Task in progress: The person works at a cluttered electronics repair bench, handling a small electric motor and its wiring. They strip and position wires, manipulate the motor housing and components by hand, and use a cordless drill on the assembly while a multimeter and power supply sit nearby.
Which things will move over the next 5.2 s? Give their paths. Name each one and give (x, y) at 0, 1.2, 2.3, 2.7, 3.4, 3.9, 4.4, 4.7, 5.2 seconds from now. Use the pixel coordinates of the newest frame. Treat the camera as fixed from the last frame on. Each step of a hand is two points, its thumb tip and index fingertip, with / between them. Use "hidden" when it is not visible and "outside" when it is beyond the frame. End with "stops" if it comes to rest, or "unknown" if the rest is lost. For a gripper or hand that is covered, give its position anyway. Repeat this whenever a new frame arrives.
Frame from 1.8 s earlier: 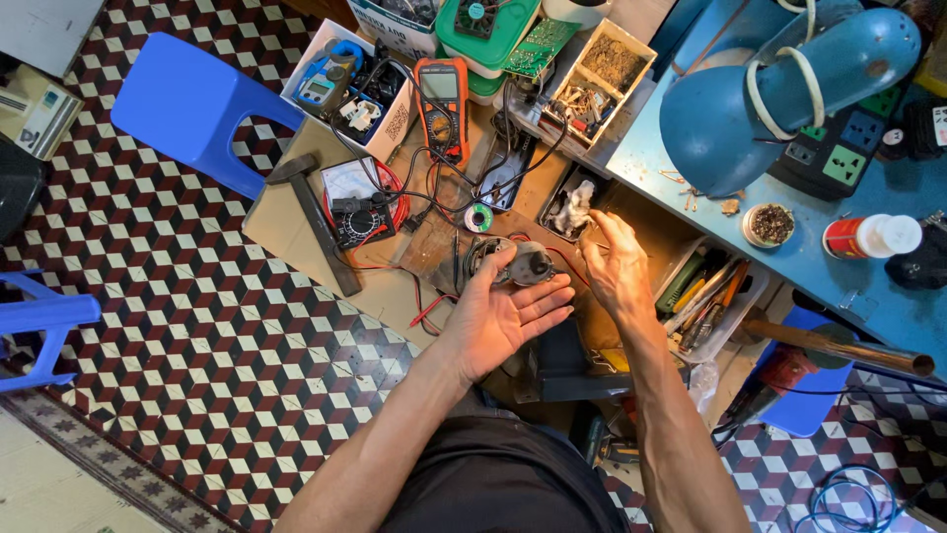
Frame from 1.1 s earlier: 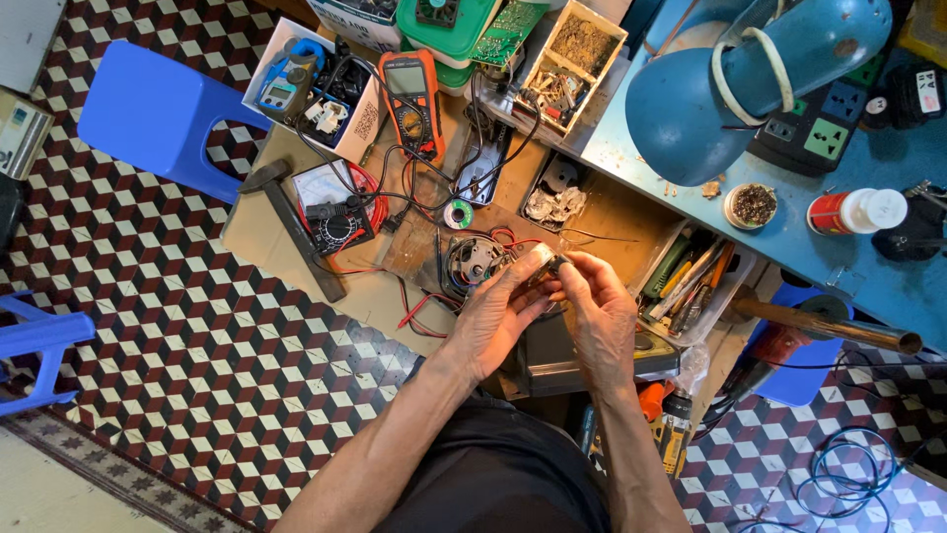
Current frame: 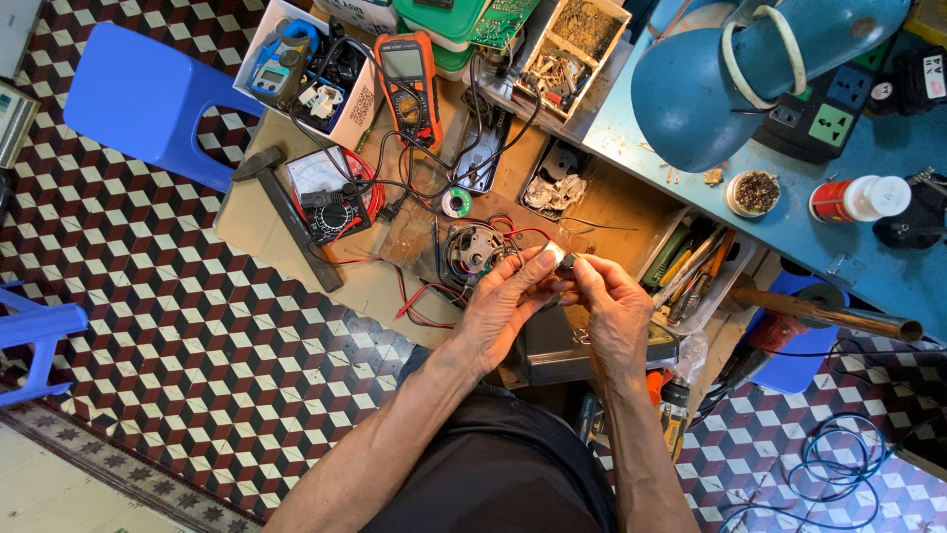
small round metal motor: (553, 266) (527, 304) (507, 294) (522, 288) (518, 265) (511, 258) stops
yellow and black cordless drill: (666, 422) (666, 422) (666, 422) (659, 463) outside outside (651, 441) (643, 436) (646, 431)
left hand: (541, 260)/(547, 253) (523, 326)/(524, 290) (509, 280)/(522, 274) (537, 301)/(546, 273) (524, 241)/(543, 245) (514, 224)/(537, 236) stops
right hand: (585, 263)/(571, 256) (551, 336)/(559, 315) (651, 459)/(629, 436) (635, 456)/(633, 454) (657, 517)/(678, 530) (674, 510)/(695, 491) (586, 429)/(604, 399) (578, 429)/(586, 400) (587, 425)/(603, 397)

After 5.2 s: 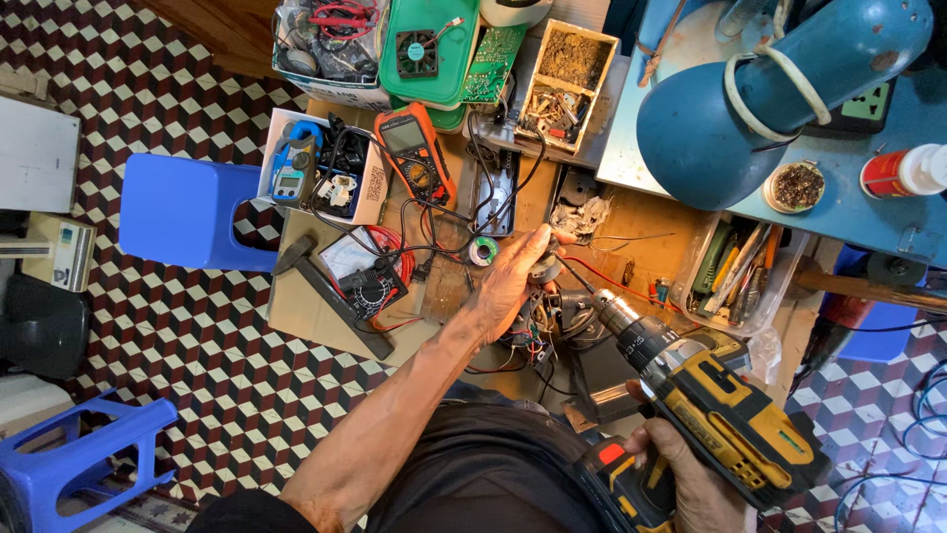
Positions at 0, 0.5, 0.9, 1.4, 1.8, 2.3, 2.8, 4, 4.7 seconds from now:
small round metal motor: (543, 268) (548, 269) (555, 271) (551, 268) (560, 269) (590, 301) (599, 311) (597, 291) (594, 292)
yellow and black cordless drill: (718, 415) (725, 424) (720, 440) (676, 469) outside (776, 499) (747, 467) (761, 453) (761, 453)
left hand: (539, 232)/(570, 244) (551, 232)/(582, 249) (566, 240)/(590, 265) (568, 239)/(584, 264) (577, 276)/(587, 254) (619, 318)/(621, 290) (627, 331)/(629, 304) (607, 320)/(616, 266) (603, 317)/(613, 270)
right hand: (657, 416)/(668, 384) (652, 427)/(667, 394) (659, 437)/(668, 402) (649, 423)/(656, 384) outside/(857, 517) (776, 474)/(770, 449) (729, 448)/(720, 433) (606, 298)/(626, 278) (605, 297)/(620, 281)

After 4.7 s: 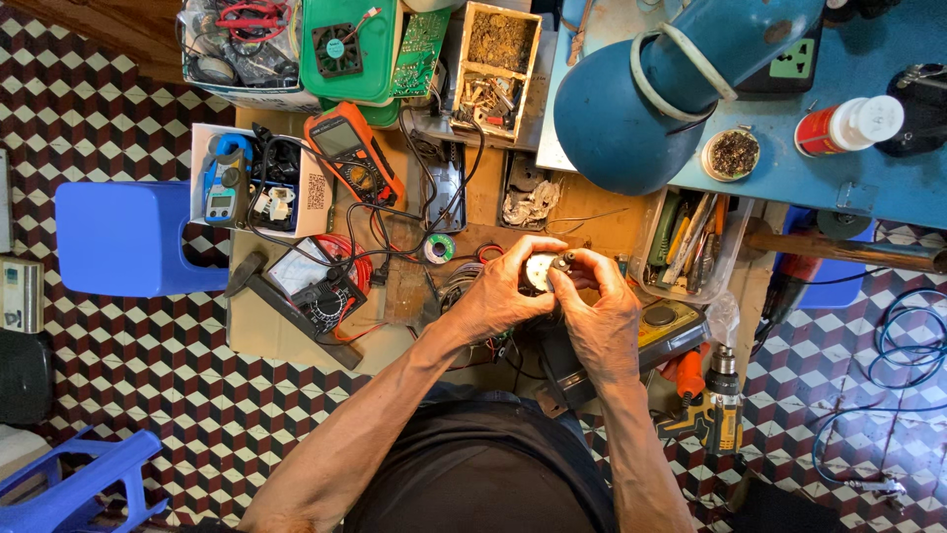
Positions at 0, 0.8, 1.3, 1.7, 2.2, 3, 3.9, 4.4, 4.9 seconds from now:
small round metal motor: (543, 272) (552, 282) (553, 284) (555, 285) (560, 279) (547, 272) (545, 277) (541, 261) (476, 249)
left hand: (554, 296)/(560, 247) (555, 308)/(565, 249) (558, 312)/(563, 251) (559, 313)/(563, 254) (552, 307)/(561, 244) (549, 302)/(550, 246) (546, 308)/(546, 254) (533, 277)/(536, 247) (482, 270)/(467, 237)
right hand: (553, 276)/(567, 258) (566, 295)/(575, 263) (565, 298)/(569, 267) (564, 300)/(568, 267) (562, 293)/(571, 262) (565, 285)/(570, 259) (562, 284)/(568, 264) (648, 276)/(644, 253) (554, 184)/(564, 178)

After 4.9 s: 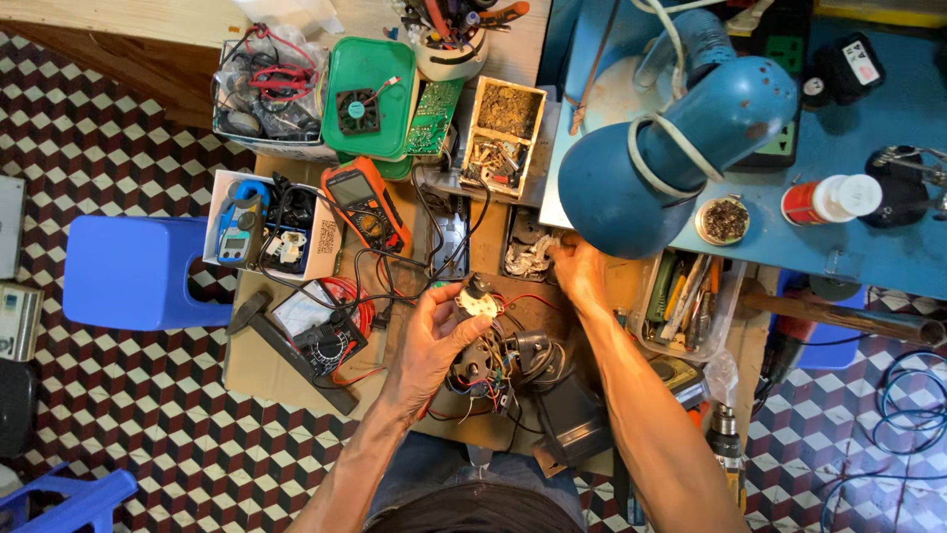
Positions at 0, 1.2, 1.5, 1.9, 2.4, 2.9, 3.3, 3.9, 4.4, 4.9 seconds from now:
small round metal motor: (476, 301) (525, 332) (526, 327) (531, 332) (518, 316) (517, 316) (518, 325) (524, 316) (520, 325) (525, 334)
crumpled white tissue: (530, 256) (540, 300) (545, 310) (545, 308) (536, 295) (538, 311) (564, 305) (549, 325) (547, 313) (548, 302)
left hand: (482, 322)/(468, 289) (529, 357)/(525, 310) (531, 350)/(525, 305) (533, 357)/(529, 311) (521, 341)/(522, 297) (517, 341)/(524, 294) (511, 344)/(522, 299) (530, 340)/(528, 289) (532, 349)/(520, 281) (531, 360)/(525, 271)
right hand: (552, 239)/(562, 234) (539, 319)/(552, 306) (551, 334)/(545, 327) (550, 332)/(556, 323) (540, 328)/(547, 318) (549, 323)/(548, 313) (572, 337)/(579, 329) (555, 349)/(560, 341) (550, 332)/(551, 321) (538, 339)/(541, 326)

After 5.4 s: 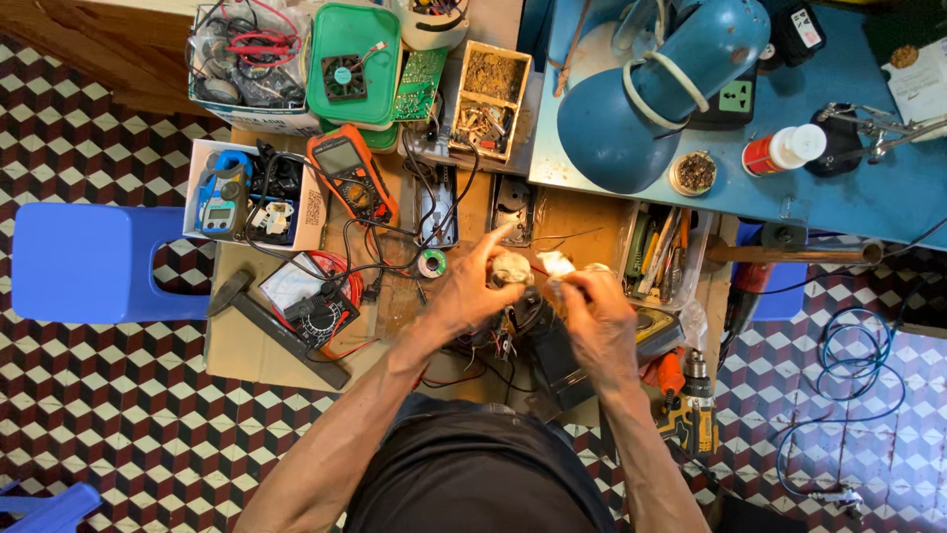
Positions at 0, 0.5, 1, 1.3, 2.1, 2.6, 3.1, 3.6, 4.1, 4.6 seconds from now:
small round metal motor: (511, 269) (488, 253) (554, 273) (552, 319) (491, 376) (509, 369) (528, 346) (529, 304) (535, 321) (531, 312)
crumpled white tissue: (556, 266) (591, 294) (580, 213) stops
left hand: (520, 287)/(510, 219) (500, 261)/(483, 236) (575, 290)/(555, 258) (542, 280)/(539, 264) (479, 365)/(479, 358) (465, 353)/(476, 349) (458, 344)/(473, 351) (437, 335)/(442, 342) (427, 310)/(441, 291) (436, 305)/(451, 311)
right hand: (568, 286)/(567, 282) (614, 302)/(612, 291) (529, 314)/(521, 310) (542, 347)/(531, 344) (495, 393)/(486, 390) (533, 375)/(526, 376) (545, 352)/(537, 353) (550, 336)/(541, 333) (552, 353)/(543, 350) (538, 359)/(530, 356)

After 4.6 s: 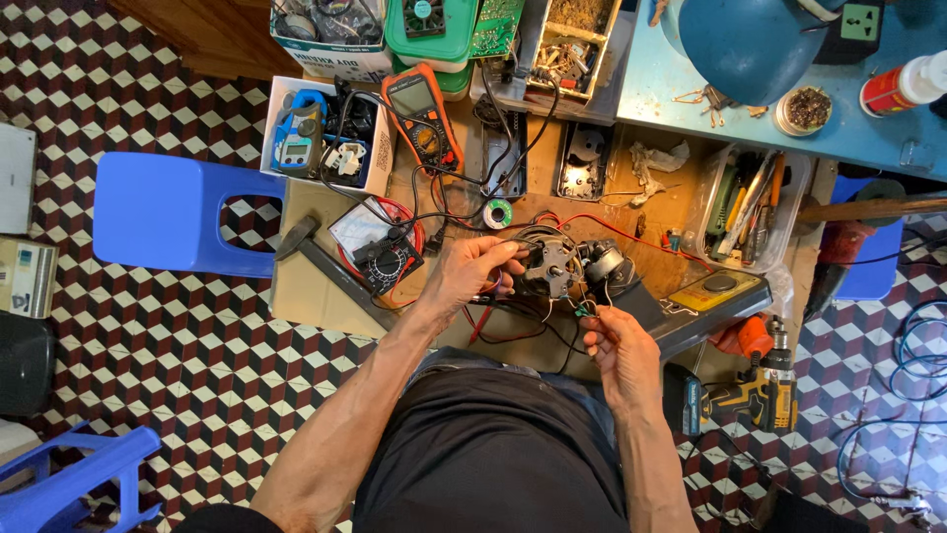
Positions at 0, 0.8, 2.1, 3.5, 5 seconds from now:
crumpled white tissue: (656, 164) (656, 164) (656, 164) (656, 164) (657, 227)
left hand: (510, 245)/(522, 255) (503, 239)/(526, 253) (497, 297)/(509, 305) (480, 292)/(457, 255) (674, 279)/(657, 212)
right hand: (609, 313)/(599, 310) (639, 323)/(631, 311) (513, 327)/(510, 313) (703, 213)/(692, 213) (700, 220)/(656, 216)

